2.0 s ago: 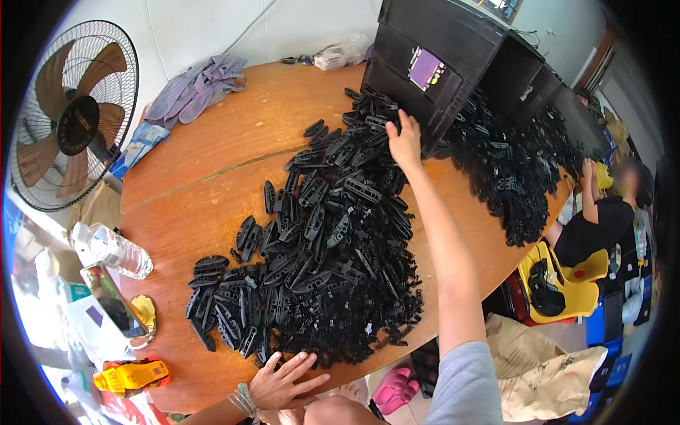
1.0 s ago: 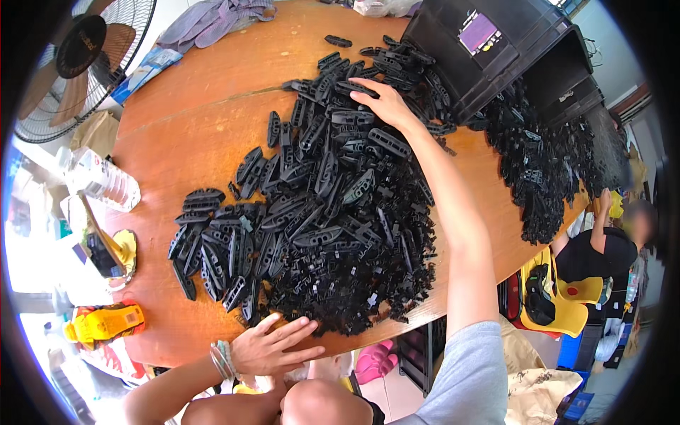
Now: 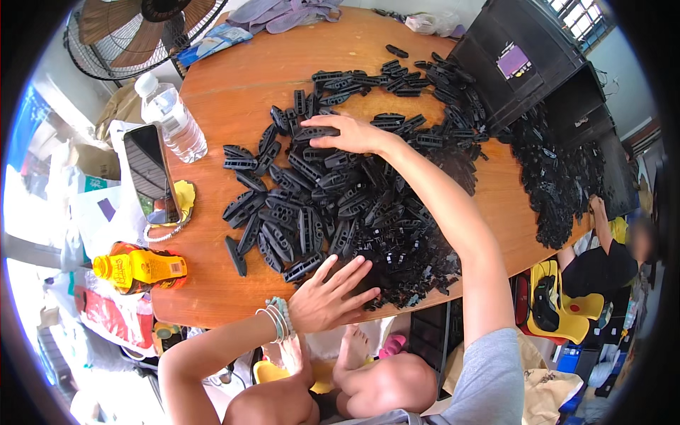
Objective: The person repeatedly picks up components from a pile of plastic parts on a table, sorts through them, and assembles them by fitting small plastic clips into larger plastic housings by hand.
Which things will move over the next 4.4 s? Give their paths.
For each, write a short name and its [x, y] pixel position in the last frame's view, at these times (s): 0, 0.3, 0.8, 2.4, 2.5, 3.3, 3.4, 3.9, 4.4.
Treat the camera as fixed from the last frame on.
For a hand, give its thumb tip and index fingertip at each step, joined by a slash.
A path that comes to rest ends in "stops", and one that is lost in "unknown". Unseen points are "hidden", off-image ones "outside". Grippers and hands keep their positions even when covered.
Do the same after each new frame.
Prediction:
heap of black plastic housings: [313, 170] [313, 186] [315, 178] [312, 185] stops
black oblong plastic housing: hidden hidden hidden [317, 302] [326, 312] [329, 349] [326, 350] [334, 345] hidden
small black plastic clip: hidden hidden hidden [409, 287] [407, 305] [340, 351] [339, 352] [337, 347] hidden
left hand: [360, 317]/[378, 288] [361, 314]/[378, 284] [367, 326]/[381, 285] [314, 314]/[309, 292] [322, 322]/[317, 300] [338, 356]/[333, 336] [335, 356]/[330, 338] [334, 351]/[332, 338] [300, 284]/[297, 277]
right hand: [312, 145]/[305, 123] [297, 155]/[287, 124] [319, 72]/[324, 66] [372, 279]/[379, 276] [372, 296]/[378, 294] [345, 350]/[345, 347] [345, 350]/[344, 349] [347, 352]/[341, 335] [342, 316]/[342, 303]

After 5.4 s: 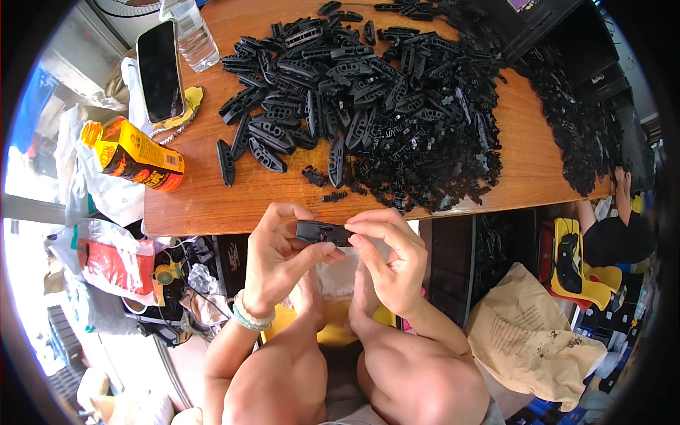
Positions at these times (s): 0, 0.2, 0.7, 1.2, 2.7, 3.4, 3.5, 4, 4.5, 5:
black oblong plastic housing: [267, 155] [267, 155] [267, 155] [266, 158] [320, 235] hidden hidden hidden hidden hidden
black oblong plastic housing: [225, 163] [225, 163] [225, 163] [225, 163] [225, 163] [223, 161] [220, 163] [288, 210] [307, 236] [309, 233]
small black plastic clip: [344, 232] [338, 237] [335, 244] hidden hidden hidden hidden hidden hidden hidden
small black plastic clip: [335, 197] [335, 197] [335, 197] [330, 197] [335, 233] hidden hidden hidden hidden hidden
small black plastic clip: [314, 176] [314, 176] [314, 176] [314, 176] [314, 176] [314, 176] [309, 180] [312, 211] [320, 235] [316, 236]
left hand: [328, 246]/[312, 211] [328, 247]/[307, 224] [324, 251]/[313, 237] [256, 168]/[262, 147] [325, 248]/[325, 229] [229, 171]/[213, 161] [227, 174]/[214, 166] [276, 221]/[279, 210] [311, 245]/[294, 220] [307, 242]/[290, 229]
right hand: [350, 237]/[351, 228] [353, 239]/[355, 228] [343, 251]/[346, 231] [333, 202]/[333, 191] [350, 239]/[352, 220] [324, 196]/[326, 185] [320, 191]/[320, 180] [325, 216]/[325, 205] [333, 238]/[329, 227] [327, 247]/[329, 221]

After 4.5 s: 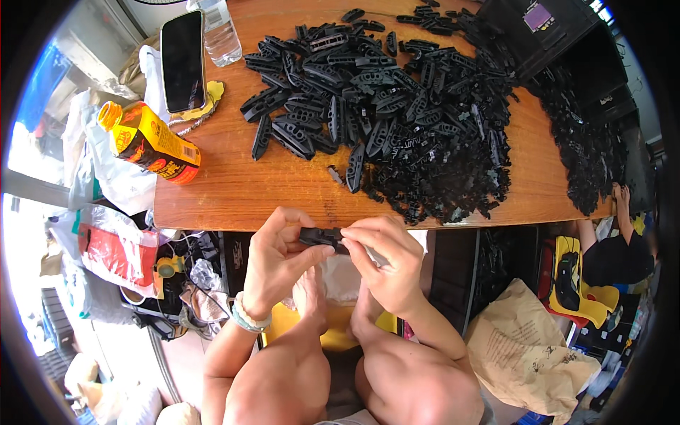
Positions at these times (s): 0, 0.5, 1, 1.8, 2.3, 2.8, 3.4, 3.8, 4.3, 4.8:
black oblong plastic housing: [326, 238] [325, 236] [355, 244] hidden hidden hidden hidden hidden hidden hidden
black oblong plastic housing: [292, 141] [292, 141] [292, 141] [316, 198] [353, 220] [340, 223] [343, 224] [358, 256] hidden hidden
black oblong plastic housing: hidden hidden hidden [292, 146] [292, 146] [292, 146] [292, 146] [292, 146] [289, 155] [301, 183]
small black plastic clip: hidden hidden hidden [385, 190] [367, 217] [353, 223] [349, 227] hidden hidden hidden
left hand: [326, 248]/[311, 222] [323, 244]/[306, 231] [285, 185]/[284, 167] [312, 213]/[306, 188] [350, 237]/[334, 205] [347, 235]/[332, 210] [340, 234]/[332, 213] [330, 218]/[324, 197] [281, 167]/[287, 145] [308, 189]/[297, 173]
right hand: [349, 242]/[346, 231] [341, 251]/[344, 225] [371, 242]/[372, 230] [393, 193]/[390, 180] [374, 222]/[367, 209] [361, 226]/[361, 212] [355, 237]/[360, 214] [370, 261]/[367, 247] [388, 192]/[391, 186] [376, 184]/[379, 178]

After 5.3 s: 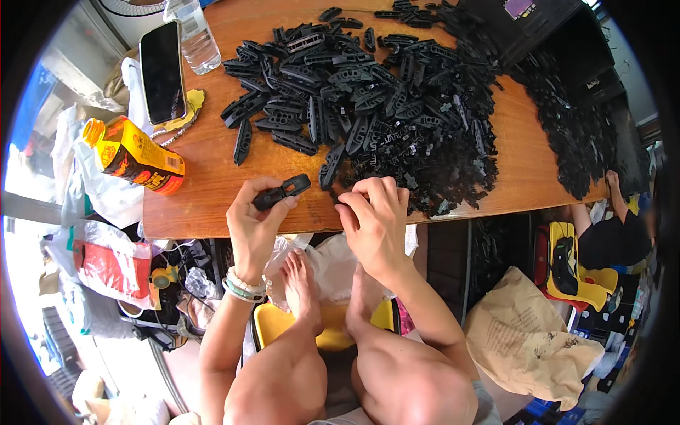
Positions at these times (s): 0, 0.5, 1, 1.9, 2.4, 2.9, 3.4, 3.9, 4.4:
black oblong plastic housing: [282, 192] [282, 196] [310, 221] [335, 254] hidden hidden hidden hidden hidden
black oblong plastic housing: [242, 141] [242, 141] [242, 141] [242, 141] [235, 143] [326, 228] [325, 235] [328, 236] hidden
black oblong plastic housing: [294, 142] [294, 142] [294, 142] [294, 142] [294, 142] [294, 142] [294, 142] [294, 142] [292, 161]
small black plastic clip: [340, 199] [343, 197] [328, 217] hidden hidden hidden hidden hidden hidden
small black plastic clip: hidden hidden hidden [367, 198] [359, 197] [357, 224] [343, 234] [336, 239] hidden
left hand: [287, 197]/[277, 181] [289, 203]/[279, 187] [322, 232]/[315, 211] [246, 160]/[234, 139] [238, 155]/[233, 142] [318, 245]/[313, 212] [324, 248]/[322, 223] [324, 243]/[318, 228] [281, 170]/[282, 161]
right hand: [343, 203]/[346, 193] [343, 197]/[341, 180] [336, 223]/[336, 212] [341, 259]/[345, 248] [358, 200]/[357, 188] [361, 233]/[362, 218] [349, 236]/[351, 225] [345, 249]/[345, 227] [395, 225]/[401, 215]

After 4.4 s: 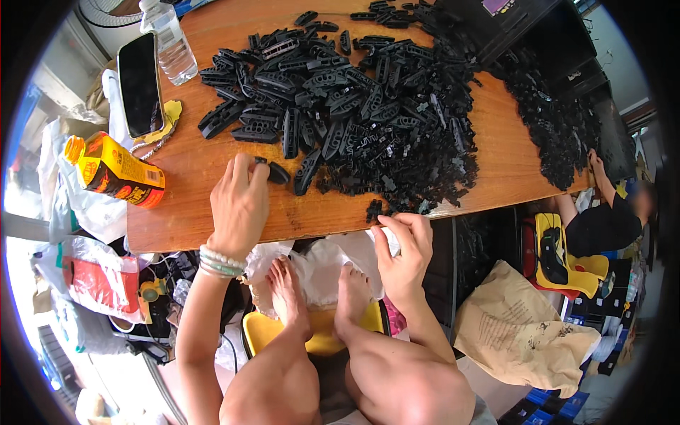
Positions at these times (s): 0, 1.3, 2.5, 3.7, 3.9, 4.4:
black oblong plastic housing: [270, 170] [309, 234] [347, 271] hidden hidden hidden
black oblong plastic housing: [290, 132] [290, 132] [290, 132] [304, 246] [302, 240] [326, 272]
small black plastic clip: [378, 216] [366, 224] hidden hidden hidden hidden
small black plastic clip: hidden [350, 211] [350, 211] [324, 241] [322, 236] hidden
left hand: [261, 179]/[260, 171] [310, 248]/[303, 229] [306, 188]/[288, 182] [320, 255]/[311, 230] [318, 254]/[314, 234] [315, 238]/[307, 221]
right hand: [376, 228]/[381, 218] [367, 230]/[367, 208] [346, 275]/[344, 256] [334, 244]/[331, 227] [332, 242]/[329, 225] [344, 264]/[343, 247]

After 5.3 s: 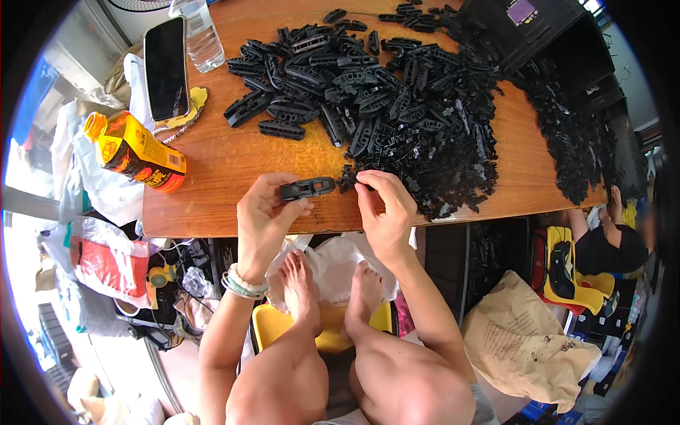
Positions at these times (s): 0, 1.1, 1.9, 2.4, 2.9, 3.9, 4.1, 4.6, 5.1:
heap of black plastic housings: [330, 81] [330, 81] [330, 81] [321, 79] [312, 94] stops
black oblong plastic housing: [307, 188] [322, 212] [340, 245] hidden hidden hidden hidden hidden hidden
black oblong plastic housing: hidden hidden hidden hidden hidden [335, 220] [336, 222] [333, 238] hidden
black oblong plastic housing: hidden hidden hidden hidden [271, 182] [266, 179] [266, 179] [266, 179] [274, 196]
small black plastic clip: [352, 181] [341, 211] hidden hidden hidden hidden hidden hidden hidden
small black plastic clip: hidden hidden hidden hidden hidden [354, 219] [352, 221] [341, 242] hidden
left hand: [300, 202]/[293, 181] [313, 225]/[308, 201] [317, 212]/[313, 196] [310, 104]/[302, 70] [295, 127]/[294, 108] [343, 235]/[338, 210] [342, 233]/[339, 212] [330, 248]/[330, 224] [271, 217]/[267, 211]
right hand: [360, 186]/[362, 175] [350, 212]/[357, 199] [354, 252]/[356, 237] [340, 170]/[341, 166] [340, 168]/[340, 163] [357, 215]/[360, 211] [356, 220]/[361, 214] [352, 245]/[352, 226] [346, 197]/[344, 188]

